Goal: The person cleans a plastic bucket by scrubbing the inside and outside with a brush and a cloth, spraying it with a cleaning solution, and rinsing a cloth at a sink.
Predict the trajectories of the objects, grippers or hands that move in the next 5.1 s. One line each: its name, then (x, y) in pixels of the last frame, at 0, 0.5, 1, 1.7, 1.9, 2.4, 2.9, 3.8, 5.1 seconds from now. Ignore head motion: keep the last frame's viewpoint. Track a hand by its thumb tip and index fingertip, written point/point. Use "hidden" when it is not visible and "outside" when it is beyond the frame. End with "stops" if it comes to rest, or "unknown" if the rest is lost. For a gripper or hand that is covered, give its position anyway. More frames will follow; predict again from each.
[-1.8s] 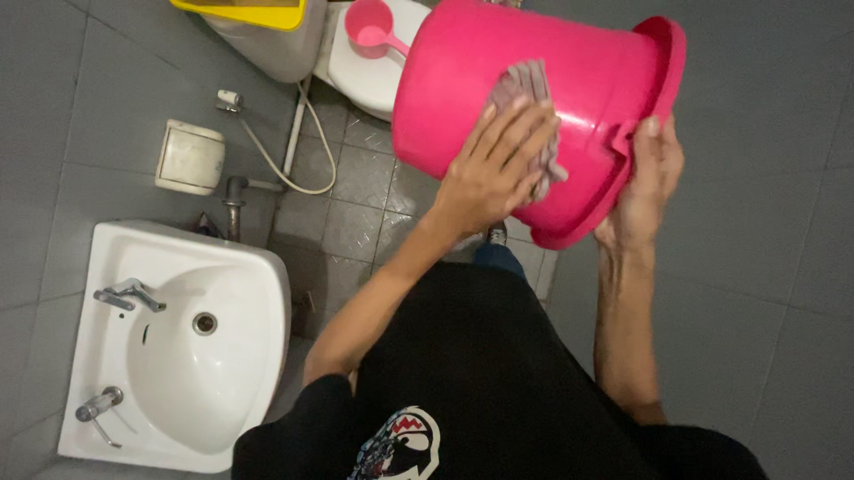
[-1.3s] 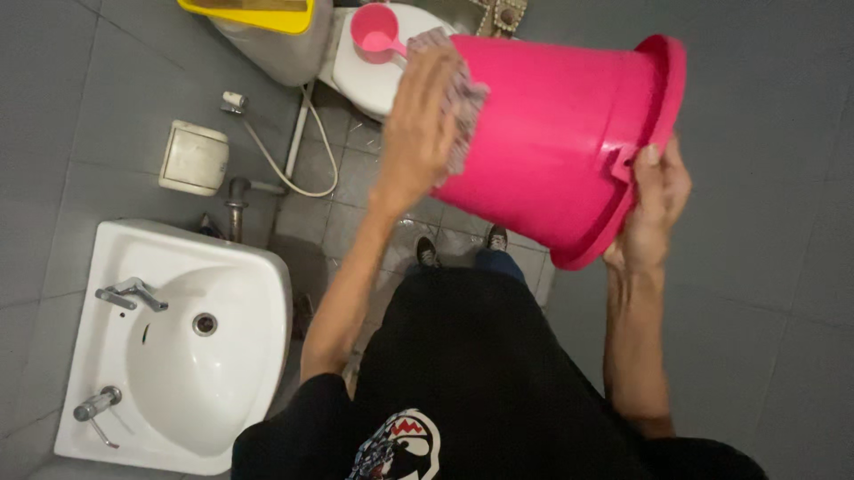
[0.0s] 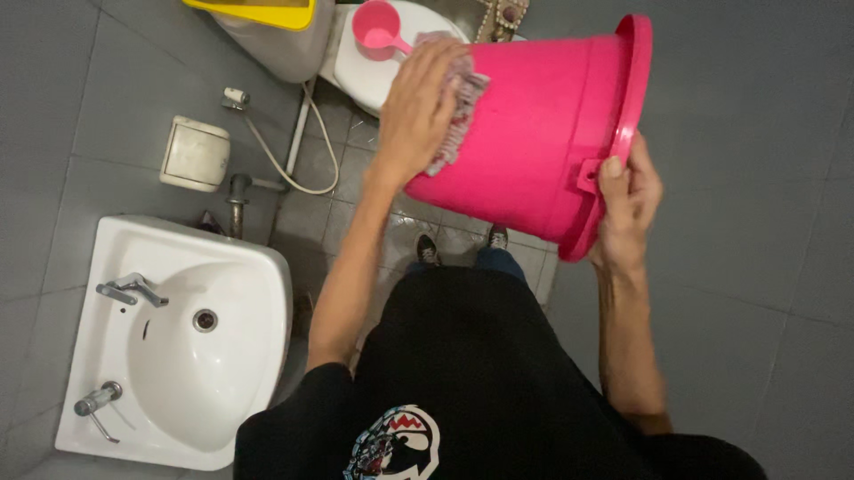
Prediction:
pink plastic bucket: (523, 133) (478, 155) (502, 153) (550, 124) (556, 117) (557, 103) (510, 131) (535, 116) (458, 103)
checkered cloth: (448, 101) (511, 134) (523, 128) (466, 121) (464, 117) (470, 117) (459, 90) (426, 92) outside
left hand: (454, 79)/(459, 50) (536, 167)/(533, 120) (541, 149)/(532, 104) (467, 138)/(475, 99) (476, 137)/(466, 101) (490, 146)/(486, 104) (459, 68)/(468, 40) (422, 67)/(441, 41) outside
right hand: (607, 158)/(592, 131) (551, 177)/(548, 119) (558, 156)/(568, 106) (611, 153)/(645, 98) (617, 165)/(662, 108) (605, 166)/(657, 113) (542, 195)/(576, 136) (517, 243)/(527, 174) (487, 131)/(493, 85)

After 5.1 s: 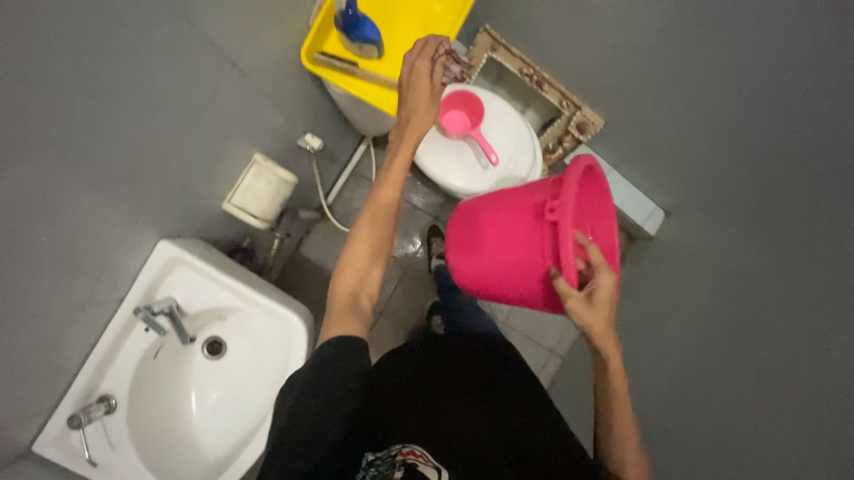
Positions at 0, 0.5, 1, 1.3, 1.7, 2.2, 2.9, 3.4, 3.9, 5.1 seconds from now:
pink plastic bucket: (534, 240) (505, 214) (525, 214) (490, 233) (427, 244) (383, 222) (356, 213) (357, 236) (395, 250) (391, 223)
checkered cloth: (448, 63) (389, 34) (395, 42) (395, 42) (395, 42) (395, 42) (395, 42) (395, 42) hidden hidden
blue spray bottle: (358, 27) (358, 27) (358, 27) (358, 27) (358, 27) (352, 25) (372, 14) (469, 250) (412, 353) (465, 407)
left hand: (440, 59)/(444, 42) (417, 45)/(419, 11) (475, 194)/(446, 177) (433, 221)/(416, 197) (370, 260)/(351, 243) (327, 251)/(313, 248) (321, 252)/(299, 240) (312, 268)/(305, 253) (299, 280)/(335, 272) (292, 261)/(318, 249)
right hand: (556, 274)/(570, 234) (494, 276)/(494, 229) (480, 285)/(476, 239) (454, 302)/(447, 256) (390, 334)/(380, 297) (364, 47)/outside outside (472, 207)/(482, 188) (395, 305)/(402, 305) (434, 363)/(449, 369)

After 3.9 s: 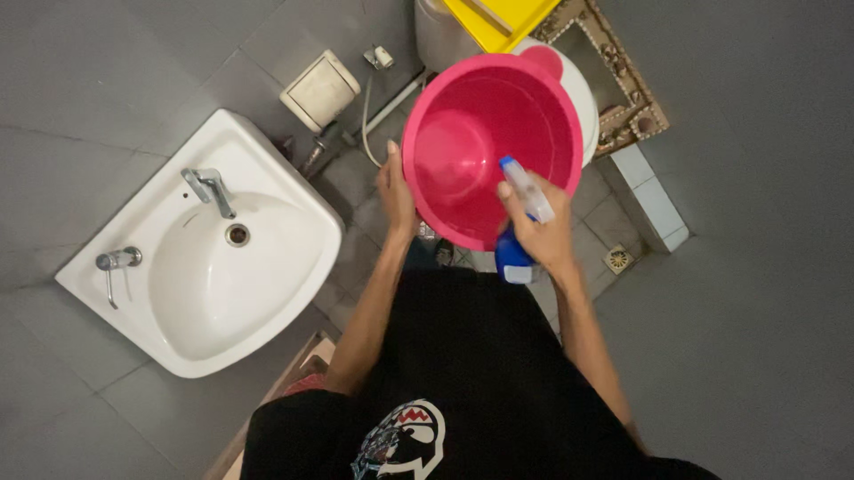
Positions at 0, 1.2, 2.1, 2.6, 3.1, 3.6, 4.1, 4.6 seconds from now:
pink plastic bucket: (491, 152) (492, 126) (492, 136) (509, 153) (510, 160) (520, 161) (518, 153) (498, 151)
blue spray bottle: (520, 229) (545, 299) (600, 262) (612, 225) (598, 211) (553, 214) (527, 239) (589, 250)
left hand: (390, 150)/(422, 158) (383, 133)/(409, 131) (377, 143)/(403, 135) (398, 155)/(429, 160) (404, 154)/(429, 158) (417, 160)/(443, 177) (410, 148)/(436, 156) (398, 151)/(418, 153)
right hand: (502, 187)/(502, 194) (507, 265)/(515, 277) (608, 215)/(597, 226) (623, 168)/(612, 182) (598, 153)/(589, 170) (531, 164)/(529, 172) (479, 205)/(499, 221) (563, 201)/(565, 219)

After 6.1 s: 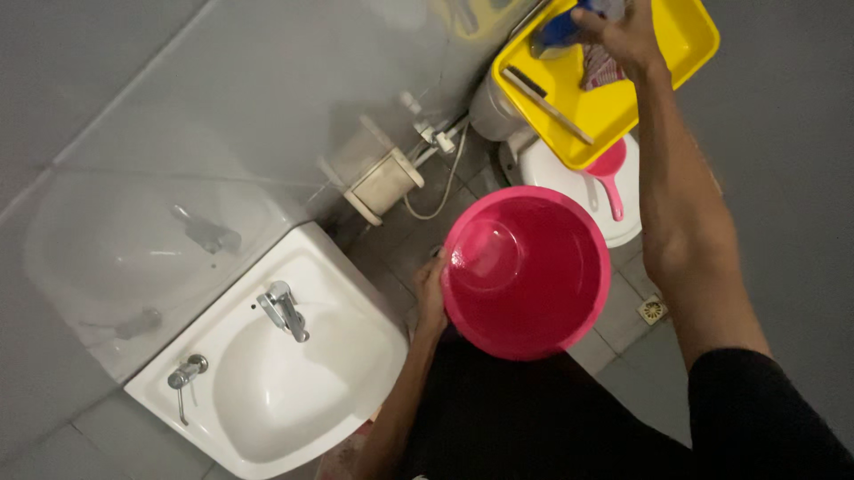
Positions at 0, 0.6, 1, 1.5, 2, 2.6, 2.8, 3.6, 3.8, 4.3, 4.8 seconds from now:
pink plastic bucket: (524, 272) (517, 265) (514, 262) (524, 264) (561, 298) (587, 307) (592, 317) (600, 298) (608, 316) (622, 321) (612, 316)
checkered cloth: (603, 64) (596, 68) (622, 57) (622, 57) hidden hidden hidden hidden hidden hidden hidden
wooden scrub brush: (546, 104) (546, 104) (546, 104) (610, 104) (572, 271) (556, 315) (552, 313) (528, 348) (553, 293) (591, 322) (571, 304)
left hand: (442, 252)/(456, 261) (430, 249)/(447, 255) (424, 250)/(440, 248) (425, 243)/(446, 252) (458, 261)/(472, 285) (482, 261)/(501, 276) (493, 266)/(512, 276) (484, 251)/(505, 273) (499, 261)/(522, 269) (504, 263)/(522, 284) (503, 265)/(523, 279)
right hand: (580, 17)/outside (578, 57)/(599, 25) (552, 103)/(573, 68) (620, 126)/(629, 104) (563, 287)/(571, 281) (561, 330)/(563, 310) (575, 326)/(577, 315) (536, 367)/(536, 343) (559, 323)/(557, 299) (581, 339)/(584, 333) (584, 321)/(590, 307)

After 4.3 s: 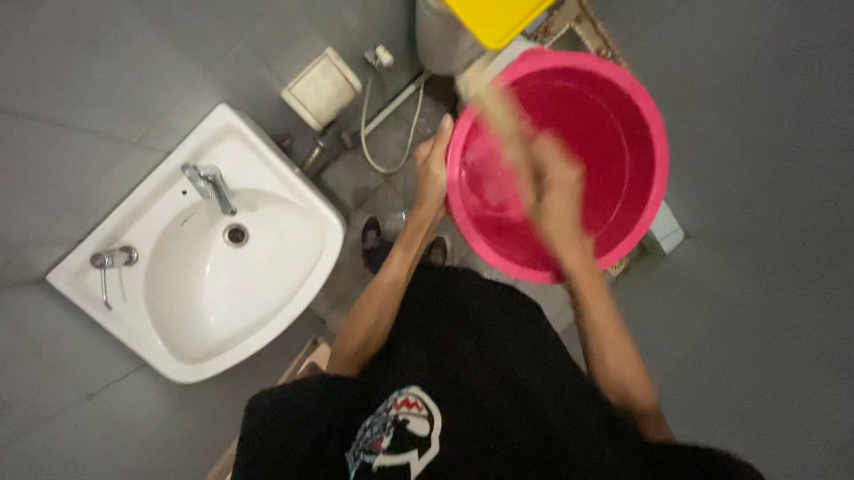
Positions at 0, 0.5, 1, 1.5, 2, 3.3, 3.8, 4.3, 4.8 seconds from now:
pink plastic bucket: (556, 167) (551, 170) (546, 136) (523, 93) (519, 89) (475, 75) (531, 97) (535, 104) (489, 95)
wooden scrub brush: (510, 136) (494, 129) (466, 193) (486, 216) (455, 185) (501, 213) (639, 180) (675, 164) (601, 176)
left hand: (444, 124)/(465, 147) (446, 132)/(468, 147) (421, 113)/(450, 124) (389, 103)/(422, 116) (386, 102)/(419, 108) (341, 103)/(370, 93) (387, 101)/(419, 94) (451, 168)/(452, 150) (443, 184)/(444, 174)
right hand: (508, 165)/(511, 160) (513, 153)/(516, 138) (480, 216)/(482, 188) (490, 245)/(493, 215) (471, 233)/(473, 201) (512, 239)/(518, 224) (594, 168)/(601, 179) (603, 169)/(628, 162) (588, 202)/(614, 181)

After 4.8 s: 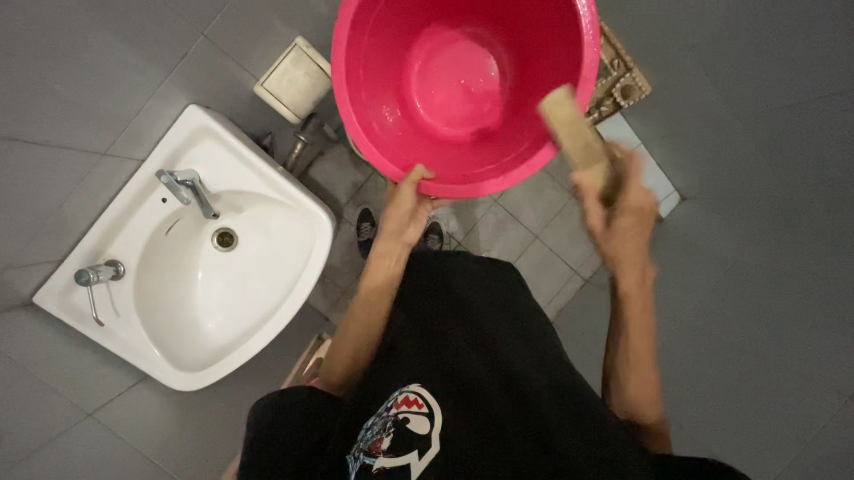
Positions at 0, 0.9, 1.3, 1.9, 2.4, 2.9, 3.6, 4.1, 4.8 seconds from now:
pink plastic bucket: (464, 72) (451, 86) (468, 92) (443, 81) (461, 94) (477, 109) (544, 106) (524, 68) (557, 80)
wooden scrub brush: (584, 147) (594, 135) (607, 107) (538, 191) (580, 151) (602, 124) (606, 29) (656, 103) (728, 110)
left hand: (425, 170)/(426, 160) (413, 180)/(403, 161) (416, 183)/(406, 161) (407, 174)/(403, 162) (410, 183)/(410, 170) (419, 188)/(413, 171) (463, 185)/(452, 174) (472, 152)/(476, 138) (429, 144)/(439, 127)
right hand: (574, 175)/(599, 151) (582, 171)/(593, 155) (598, 136)/(616, 120) (550, 213)/(557, 187) (575, 176)/(589, 159) (604, 144)/(619, 126) (582, 58)/(601, 43) (623, 133)/(624, 129) (645, 140)/(708, 122)

